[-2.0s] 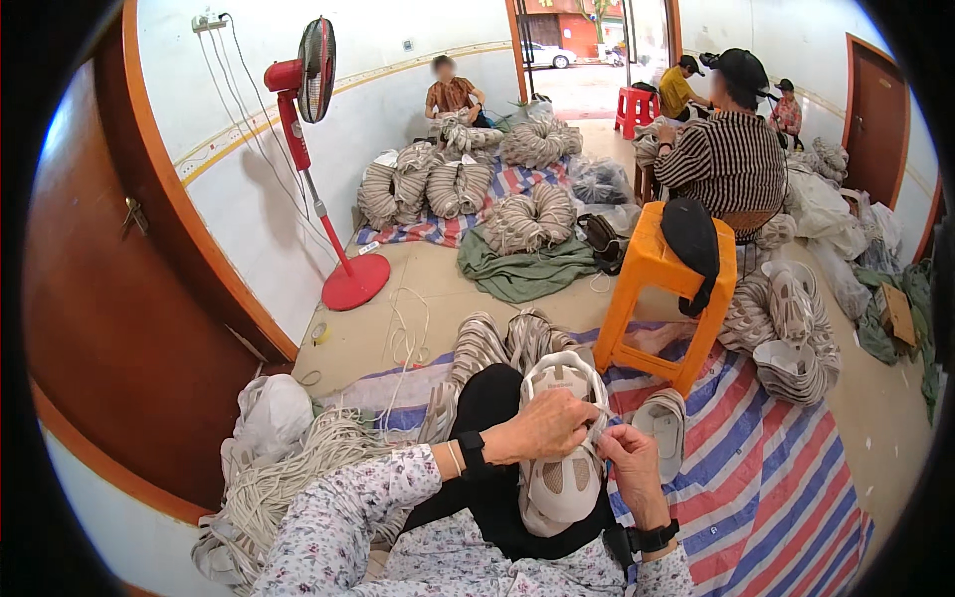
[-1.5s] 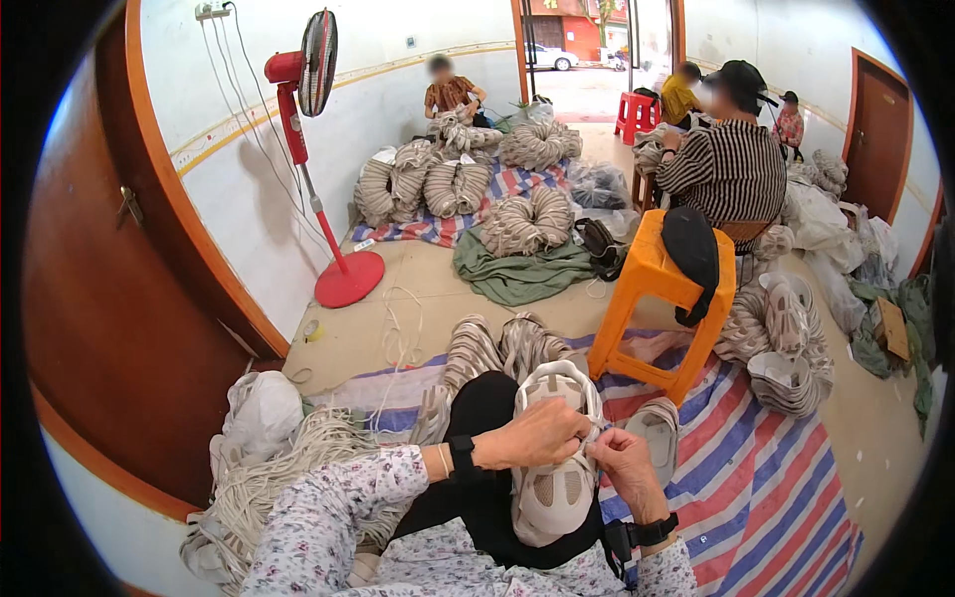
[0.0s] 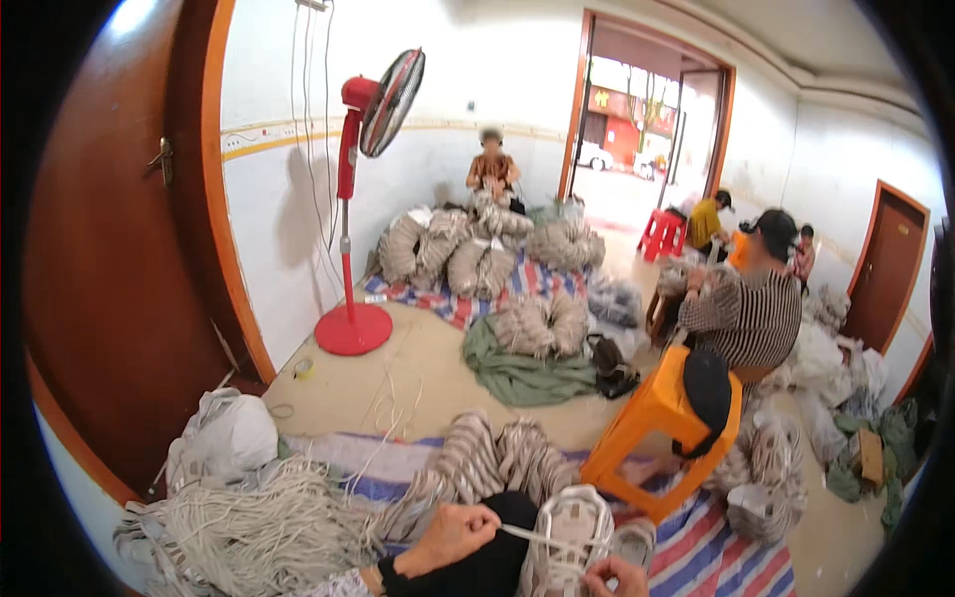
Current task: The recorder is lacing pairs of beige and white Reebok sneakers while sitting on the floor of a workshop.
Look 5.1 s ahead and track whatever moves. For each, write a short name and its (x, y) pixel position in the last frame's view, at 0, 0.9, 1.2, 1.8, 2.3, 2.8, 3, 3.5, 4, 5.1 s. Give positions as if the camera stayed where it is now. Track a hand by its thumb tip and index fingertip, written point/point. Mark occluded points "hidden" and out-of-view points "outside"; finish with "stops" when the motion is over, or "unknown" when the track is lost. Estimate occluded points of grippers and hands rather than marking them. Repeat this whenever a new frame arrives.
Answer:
beige and white Reebok sneaker: (569, 555) (573, 558) (568, 559) (571, 544) (570, 534) (569, 564) (565, 549) stops
flat off-white shoelace: (554, 545) (555, 546) (552, 544) (511, 534) (490, 539) (488, 550) (490, 543) (503, 537) (555, 546) (559, 547)
left hand: (494, 524)/(493, 520) (493, 529)/(493, 525) (479, 521)/(481, 520) (377, 476)/(376, 475) (319, 467)/(318, 470) (285, 450)/(283, 452) (249, 424)/(248, 424) (197, 382)/(194, 385) (491, 535)/(509, 520) (524, 540)/(523, 543)
right hand: (588, 575)/(591, 574) (593, 566)/(591, 571) (590, 566)/(590, 569) (592, 577)/(594, 581) (606, 571)/(607, 576) (600, 574)/(603, 576) (598, 562)/(604, 558) (596, 542)/(598, 527) (595, 550)/(598, 546) (590, 564)/(591, 554)

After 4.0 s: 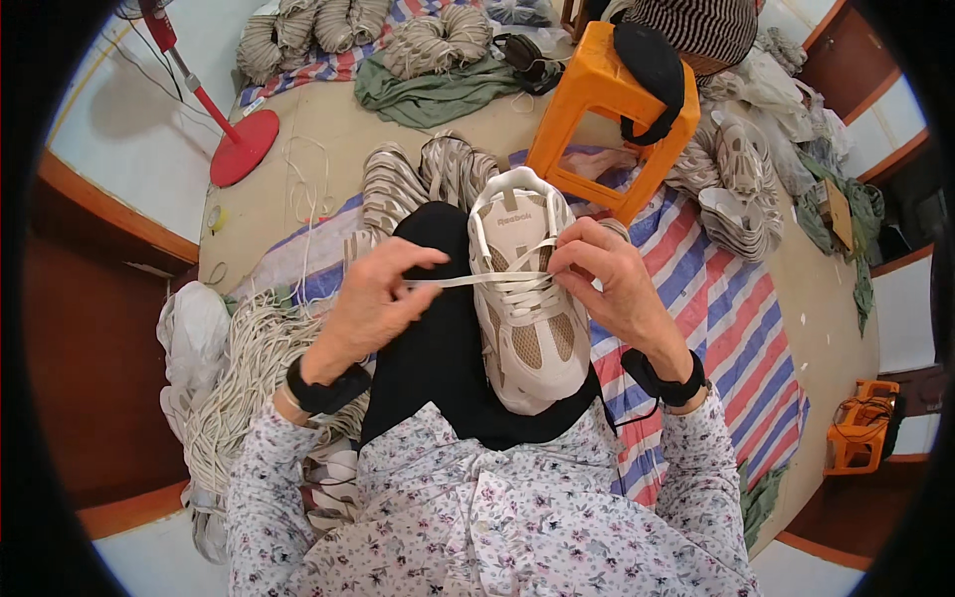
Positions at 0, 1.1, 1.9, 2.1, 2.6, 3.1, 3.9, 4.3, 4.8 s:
flat off-white shoelace: (507, 279) (512, 279) (510, 268) (515, 271) (523, 272) (528, 274) (534, 276) (532, 275) (521, 279)
left hand: (425, 287)/(439, 260) (466, 282)/(469, 285) (434, 254)/(443, 243) (485, 297)/(496, 281) (502, 296)/(500, 291) (504, 298)/(503, 294) (513, 295)/(517, 280) (517, 292)/(509, 298) (494, 287)/(483, 292)
right hand: (561, 275)/(562, 268) (559, 296)/(557, 281) (569, 271)/(566, 263) (573, 271)/(570, 263) (567, 257)/(568, 241) (566, 263)/(572, 254) (567, 266)/(573, 259) (567, 271)/(569, 262) (559, 289)/(552, 275)

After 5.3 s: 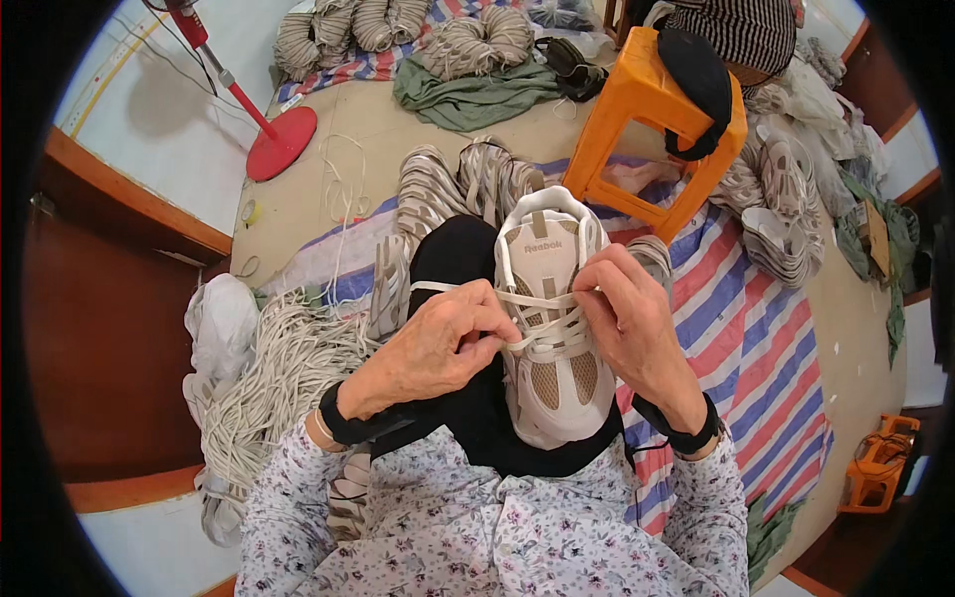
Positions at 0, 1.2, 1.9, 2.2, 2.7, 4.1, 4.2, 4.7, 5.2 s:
beige and white Reebok sneaker: (554, 318) (563, 313) (541, 304) (543, 298) (557, 302) (540, 313) (544, 304) (546, 308) (566, 310)
flat off-white shoelace: (539, 307) (561, 285) (549, 259) (547, 257) (572, 280) (540, 295) (540, 287) (543, 296) (563, 291)
left hand: (505, 342)/(513, 338) (531, 246)/(523, 257) (508, 246)/(506, 261) (508, 241)/(506, 257) (511, 237)/(511, 252) (502, 253)/(502, 267) (509, 245)/(508, 260) (505, 260)/(501, 278) (519, 249)/(513, 269)
right hand: (584, 296)/(587, 288) (601, 320)/(589, 300) (543, 311)/(535, 282) (535, 316)/(530, 296) (690, 231)/(680, 222) (568, 314)/(576, 307) (571, 304)/(580, 296) (585, 326)/(592, 322) (598, 288)/(610, 304)

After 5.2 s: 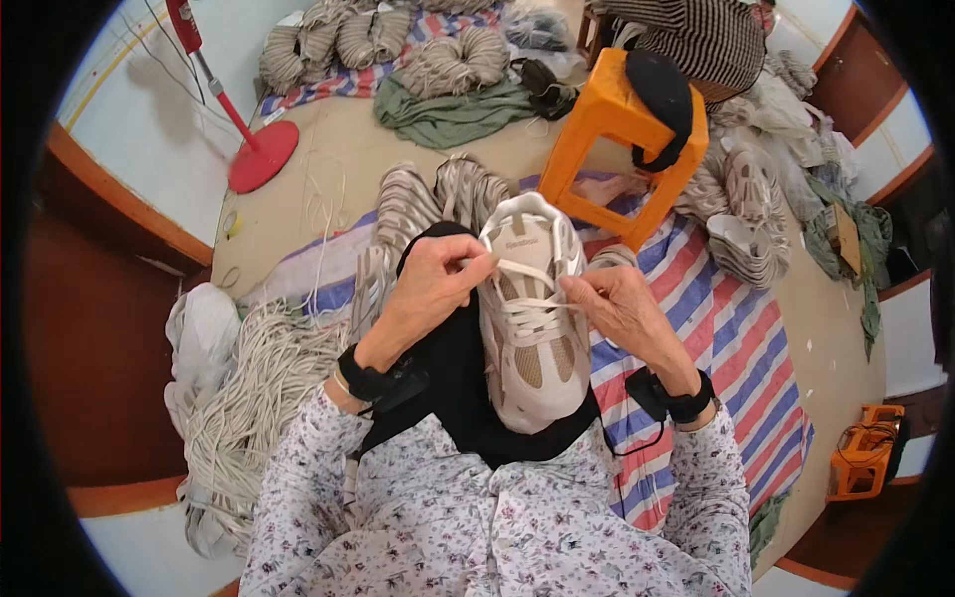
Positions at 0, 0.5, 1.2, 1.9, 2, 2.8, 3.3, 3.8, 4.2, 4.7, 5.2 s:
flat off-white shoelace: (531, 293) (523, 304) (523, 300) (513, 306) (513, 309) (515, 308) (516, 311) (505, 318) (505, 319) (498, 322) (560, 298)
left hand: (491, 255)/(485, 274) (484, 283)/(476, 298) (340, 311)/(343, 319) (113, 360)/(122, 351) (100, 363)/(108, 353) (416, 291)/(429, 294) (467, 297)/(480, 312) (486, 311)/(484, 329) (487, 303)/(484, 316) (483, 306)/(485, 314) (540, 278)/(547, 271)
right hand: (562, 289)/(574, 304) (577, 289)/(578, 288) (634, 275)/(629, 280) (786, 313)/(792, 302) (802, 324)/(802, 313) (574, 288)/(566, 282) (571, 285)/(567, 283) (529, 282)/(529, 276) (509, 302)/(502, 291) (516, 307)/(510, 298) (595, 298)/(595, 298)

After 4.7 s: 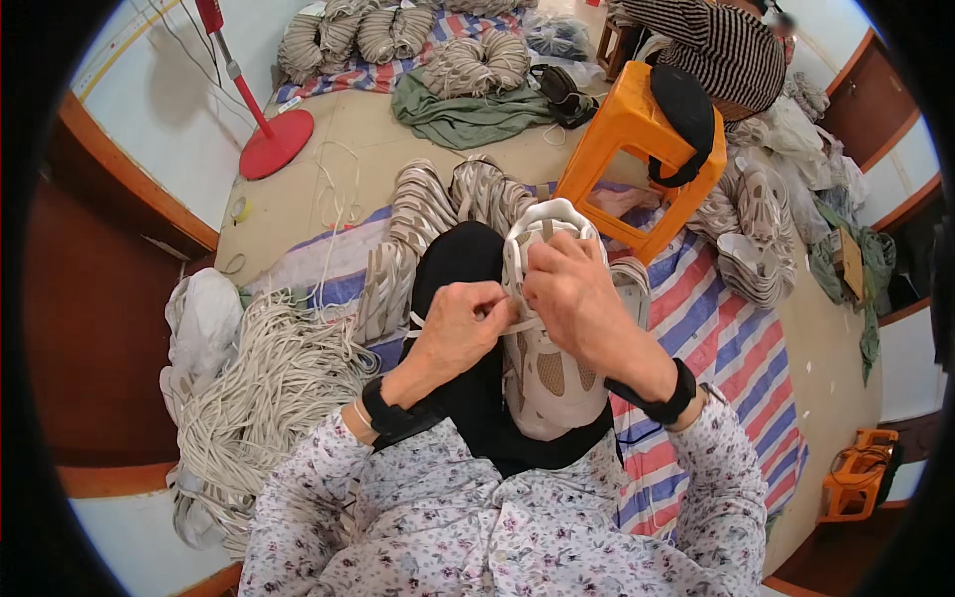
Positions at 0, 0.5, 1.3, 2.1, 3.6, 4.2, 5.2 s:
beige and white Reebok sneaker: (555, 319) (550, 320) (535, 321) (545, 321) stops
flat off-white shoelace: (521, 321) (587, 299) (577, 307) (499, 299) (490, 295) (504, 295) (563, 293)
left hand: (506, 303)/(507, 311) (568, 278)/(574, 272) (563, 287)/(560, 283) (367, 261)/(368, 262) (208, 265)/(209, 267) (461, 317)/(472, 320) (487, 334)/(497, 321)
right hand: (542, 306)/(536, 296) (622, 301)/(621, 301) (603, 297)/(603, 300) (571, 319)/(576, 303) (586, 302)/(578, 286) (579, 288)/(581, 280) (771, 218)/(770, 211)

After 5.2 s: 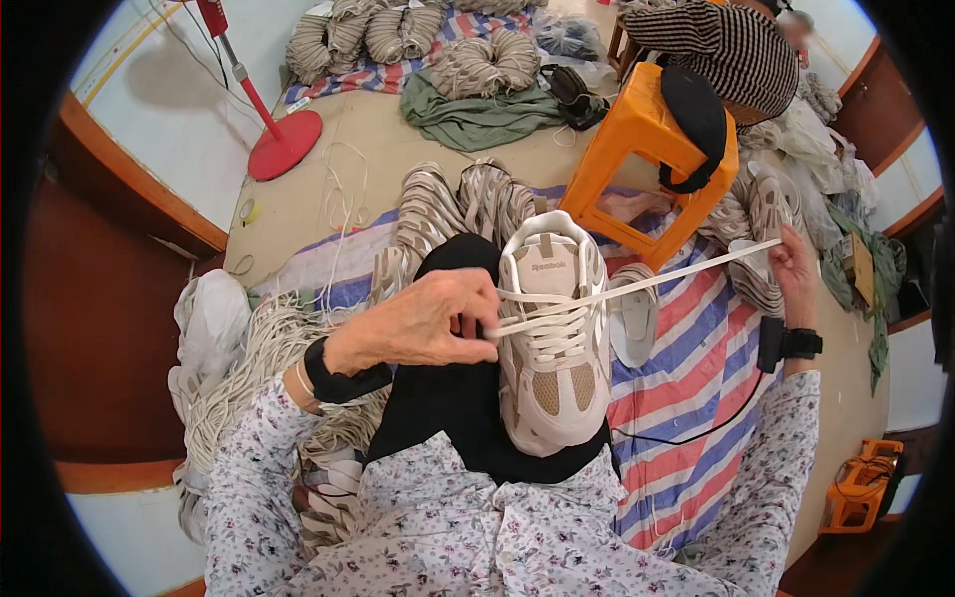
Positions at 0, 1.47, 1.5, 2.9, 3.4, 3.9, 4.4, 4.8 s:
beige and white Reebok sneaker: (552, 333) (558, 326) (556, 327) (530, 309) (546, 317) (557, 327) stops
flat off-white shoelace: (567, 306) (476, 286) (470, 288) (550, 312) (513, 302) stops
left hand: (487, 351)/(497, 337) (292, 200)/(310, 203) (274, 198)/(290, 199) (131, 276)/(126, 260) (245, 285)/(255, 275) (402, 325)/(420, 331) stops
right hand: (782, 230)/(781, 223) (554, 301)/(550, 291) (553, 301)/(550, 291) (796, 314)/(796, 304) (586, 305)/(588, 299) (573, 303)/(574, 301) (569, 304)/(557, 286) (555, 328)/(539, 305)

